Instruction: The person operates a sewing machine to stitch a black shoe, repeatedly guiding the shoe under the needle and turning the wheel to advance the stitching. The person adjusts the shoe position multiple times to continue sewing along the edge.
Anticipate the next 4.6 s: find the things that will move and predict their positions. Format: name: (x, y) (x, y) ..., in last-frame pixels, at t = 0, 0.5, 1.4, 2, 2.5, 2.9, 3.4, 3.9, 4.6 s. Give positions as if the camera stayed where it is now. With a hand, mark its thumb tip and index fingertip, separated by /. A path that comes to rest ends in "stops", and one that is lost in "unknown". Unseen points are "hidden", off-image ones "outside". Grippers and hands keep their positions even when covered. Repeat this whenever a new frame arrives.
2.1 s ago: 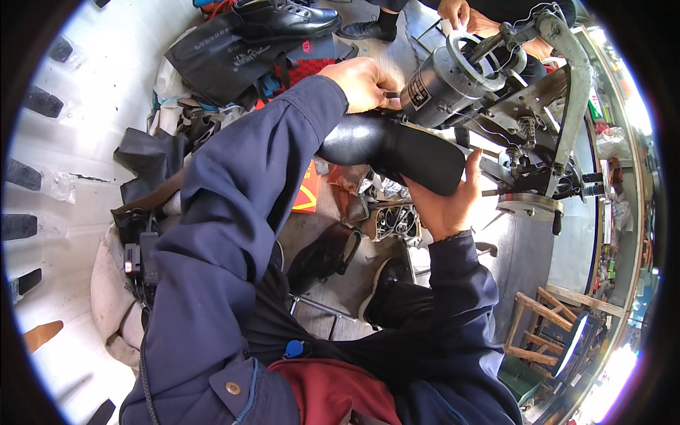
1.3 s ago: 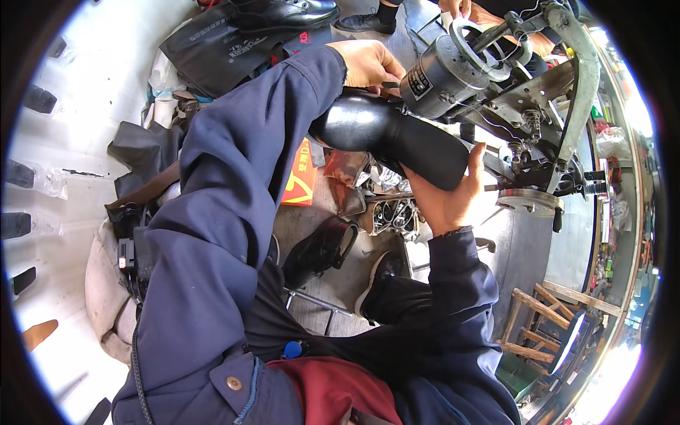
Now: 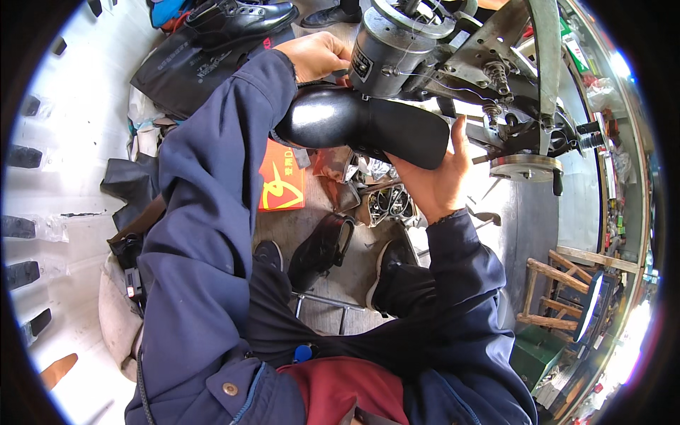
left hand: (353, 67)/(365, 68) (355, 69)/(365, 74) (351, 70)/(362, 73) (351, 72)/(357, 77) (347, 69)/(357, 77) (341, 79)/(349, 76) (316, 143)/(255, 92) (312, 125)/(288, 100) (311, 119)/(285, 98)
right hand: (465, 117)/(409, 106) (480, 130)/(465, 132) (458, 96)/(458, 95) (502, 109)/(485, 115) (551, 172)/(553, 174) (526, 180)/(529, 178) (484, 176)/(484, 176) (543, 176)/(540, 180) (511, 179)/(509, 184)

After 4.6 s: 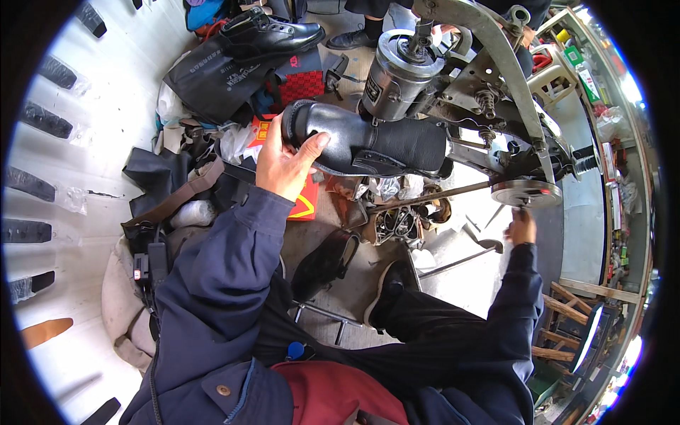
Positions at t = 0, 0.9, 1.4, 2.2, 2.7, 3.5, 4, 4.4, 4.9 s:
left hand: (327, 134)/(306, 114) (328, 129)/(307, 113) (326, 127)/(307, 112) (324, 125)/(306, 113) (324, 123)/(307, 113) (324, 160)/(326, 180) (372, 132)/(381, 181) (371, 124)/(383, 175) (368, 153)/(374, 167)
right hand: (513, 206)/(511, 211) (528, 207)/(525, 211) (530, 208)/(527, 211) (540, 198)/(533, 203) (533, 198)/(528, 201) (496, 209)/(507, 223) (441, 162)/(438, 161) (429, 157)/(426, 164) (425, 156)/(422, 164)

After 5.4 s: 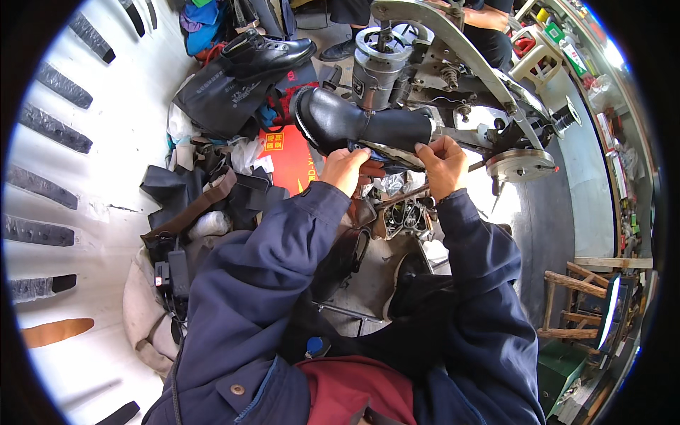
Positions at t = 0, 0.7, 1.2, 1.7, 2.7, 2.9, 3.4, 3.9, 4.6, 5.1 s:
left hand: (366, 148)/(377, 156) (369, 141)/(384, 157) (362, 154)/(365, 141) (353, 157)/(359, 153) (365, 150)/(370, 151) (363, 150)/(370, 151) (361, 156)/(369, 150) (360, 151)/(369, 148) (362, 146)/(371, 144) (361, 145)/(368, 144)
right hand: (419, 145)/(426, 154) (422, 144)/(437, 146) (420, 149)/(434, 149) (419, 147)/(432, 147) (423, 145)/(434, 140) (435, 137)/(446, 130) (397, 120)/(406, 108) (396, 118)/(400, 106) (484, 183)/(489, 187) (542, 176)/(545, 179)

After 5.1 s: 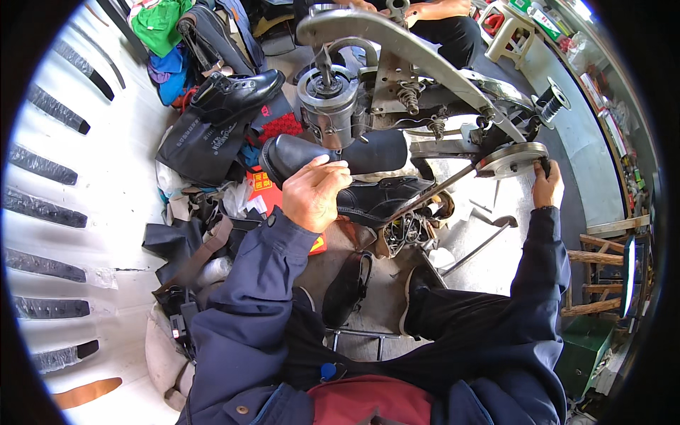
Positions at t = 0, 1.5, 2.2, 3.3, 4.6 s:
left hand: (338, 180)/(345, 179) (338, 172)/(341, 171) (339, 178)/(342, 175) (340, 180)/(339, 177) (322, 165)/(325, 180)
right hand: (537, 163)/(541, 164) (476, 181)/(475, 176) (476, 184)/(481, 183) (386, 198)/(385, 184) (377, 192)/(378, 179)

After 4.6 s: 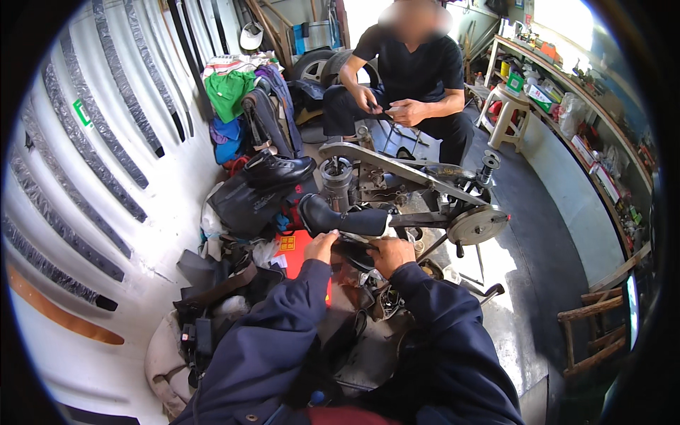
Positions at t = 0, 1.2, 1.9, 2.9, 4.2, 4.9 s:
left hand: (333, 230)/(335, 242) (345, 240)/(349, 251) (344, 240)/(346, 249) (343, 240)/(346, 249) (341, 232)/(342, 242) (340, 232)/(345, 246)
right hand: (371, 253)/(373, 244) (369, 224)/(372, 207) (384, 234)/(374, 226) (377, 228)/(375, 223) (351, 229)/(366, 211) (351, 228)/(363, 212)

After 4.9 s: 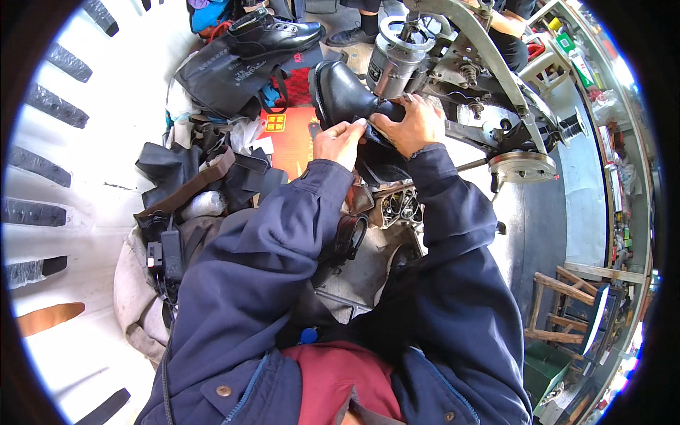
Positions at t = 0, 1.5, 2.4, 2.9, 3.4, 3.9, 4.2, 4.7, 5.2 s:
black leather shoe: (368, 113) (375, 118) (375, 124) stops
left hand: (361, 121)/(363, 140) (368, 119)/(366, 136) (362, 123)/(364, 140) (361, 121)/(362, 138) (361, 119)/(360, 134) (361, 120)/(362, 133) (361, 117)/(362, 134) (361, 115)/(363, 132) (359, 115)/(361, 124)
right hand: (377, 118)/(394, 101) (409, 104)/(414, 99) (488, 174)/(487, 180) (527, 185)/(528, 186) (537, 179)/(536, 183) (542, 177)/(538, 182) (491, 177)/(489, 179) (488, 180)/(488, 176) (492, 182)/(493, 182)

